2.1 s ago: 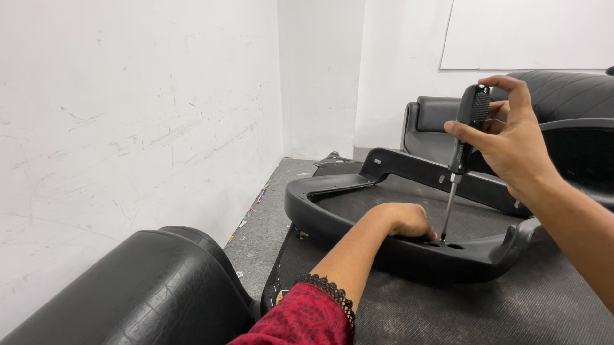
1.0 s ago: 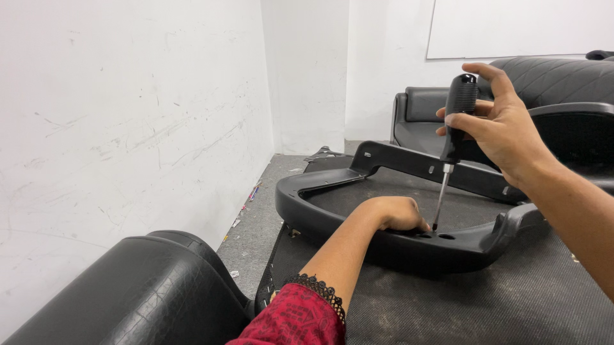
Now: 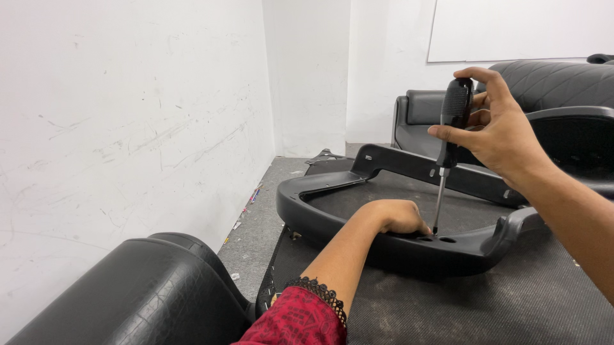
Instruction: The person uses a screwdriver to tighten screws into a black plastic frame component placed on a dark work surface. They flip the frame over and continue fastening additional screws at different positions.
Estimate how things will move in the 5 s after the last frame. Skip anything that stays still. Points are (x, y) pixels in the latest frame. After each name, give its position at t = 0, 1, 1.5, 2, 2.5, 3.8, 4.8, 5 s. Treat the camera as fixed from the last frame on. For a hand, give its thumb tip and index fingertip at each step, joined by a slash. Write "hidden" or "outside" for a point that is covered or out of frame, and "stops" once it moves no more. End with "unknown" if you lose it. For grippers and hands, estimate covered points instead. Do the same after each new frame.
right hand: (435, 135)/(461, 79) (445, 129)/(464, 76) (433, 150)/(454, 78) (450, 113)/(462, 85) (466, 99)/(461, 81) (461, 104)/(469, 78) (451, 109)/(467, 86) (459, 109)/(475, 78)

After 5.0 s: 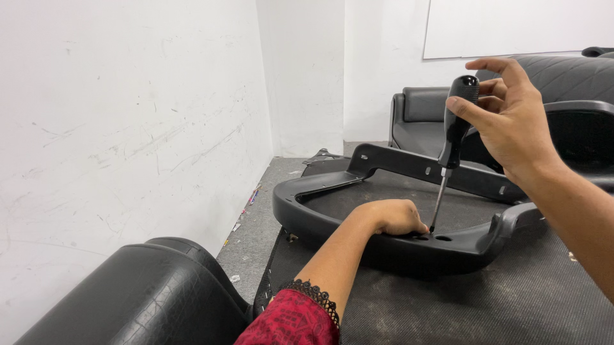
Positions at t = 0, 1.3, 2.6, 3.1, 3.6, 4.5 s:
left hand: (428, 230)/(416, 237) (424, 227)/(427, 230) (425, 234)/(427, 213) (423, 230)/(426, 230) (428, 228)/(418, 237) (427, 229)/(420, 235)
right hand: (453, 104)/(468, 73) (439, 124)/(457, 71) (439, 139)/(477, 77) (445, 135)/(463, 72) (437, 133)/(460, 101) (433, 140)/(464, 76)

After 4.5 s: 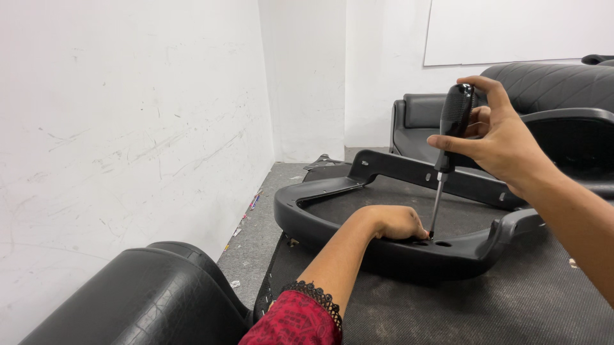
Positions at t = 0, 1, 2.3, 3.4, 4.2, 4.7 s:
black-handled screwdriver: (446, 160) (465, 156) (437, 220) (433, 230) (488, 232) (488, 232)
small screw: (430, 240) (429, 236) hidden hidden (509, 209) (611, 254)
left hand: (429, 235)/(422, 241) (426, 236)/(428, 232) (397, 200)/(399, 204) (413, 223)/(407, 225) (501, 209)/(494, 209) outside/(594, 250)
right hand: (434, 147)/(465, 84) (472, 136)/(509, 88) (436, 244)/(432, 220) (458, 226)/(444, 220) (525, 218)/(518, 200) (600, 262)/(603, 248)

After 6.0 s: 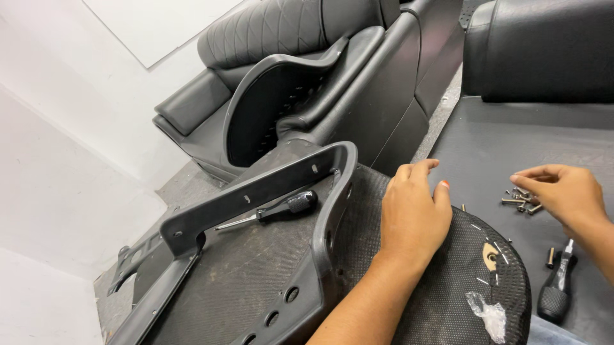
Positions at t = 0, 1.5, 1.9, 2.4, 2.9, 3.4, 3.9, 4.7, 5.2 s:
black-handled screwdriver: (271, 212) (271, 212) (271, 212) (256, 203) (238, 209) (188, 240) (157, 240) (166, 211) (157, 198)
black plastic armrest frame: (288, 314) (288, 314) (288, 314) (288, 314) (288, 314) (229, 290) (232, 296) (266, 252) (260, 250)
left hand: (444, 182)/(433, 163) (406, 152)/(398, 142) (281, 164)/(277, 160) (234, 194)/(225, 185) (210, 235)/(209, 245) (186, 283)/(187, 276) (178, 277)/(190, 278) (236, 246)/(251, 234) (240, 259)/(246, 237)
right hand: (517, 183)/(524, 182) (409, 155)/(404, 149) (315, 155)/(317, 154) (281, 197)/(272, 177) (265, 204)/(272, 193) (222, 211)/(231, 196) (200, 207)/(207, 195) (176, 139)/(195, 155) (167, 150)/(169, 129)

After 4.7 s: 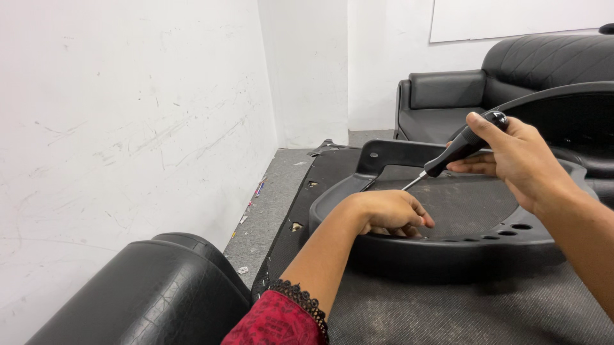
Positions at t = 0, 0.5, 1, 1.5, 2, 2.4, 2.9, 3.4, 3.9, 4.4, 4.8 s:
black-handled screwdriver: (445, 160) (451, 147) (438, 145) (432, 147) (430, 148) (423, 149) (425, 151) (434, 148) (417, 150) stops
left hand: (421, 224)/(430, 227) (416, 235)/(427, 224) (412, 231)/(419, 221) (415, 232)/(419, 228) (410, 228)/(416, 230) (413, 229)/(415, 228) (412, 233)/(412, 215) (413, 233)/(414, 221) stops
right hand: (474, 116)/(468, 138) (462, 119)/(471, 105) (441, 106)/(444, 96) (428, 117)/(452, 68) (411, 137)/(440, 58) (397, 143)/(427, 60) (412, 145)/(433, 64) (419, 105)/(444, 71) (407, 101)/(414, 69) (404, 85)/(415, 70) (404, 84)/(407, 72)

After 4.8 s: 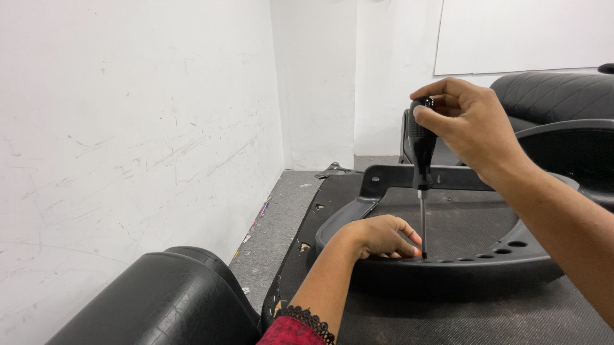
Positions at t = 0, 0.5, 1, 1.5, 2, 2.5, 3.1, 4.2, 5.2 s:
right hand: (414, 114)/(417, 102) (425, 108)/(422, 99) (424, 111)/(428, 101) (423, 111)/(433, 103) (421, 111)/(423, 103) (429, 108)/(422, 96) (426, 113)/(423, 97) (434, 108)/(434, 90) (420, 115)/(428, 99)

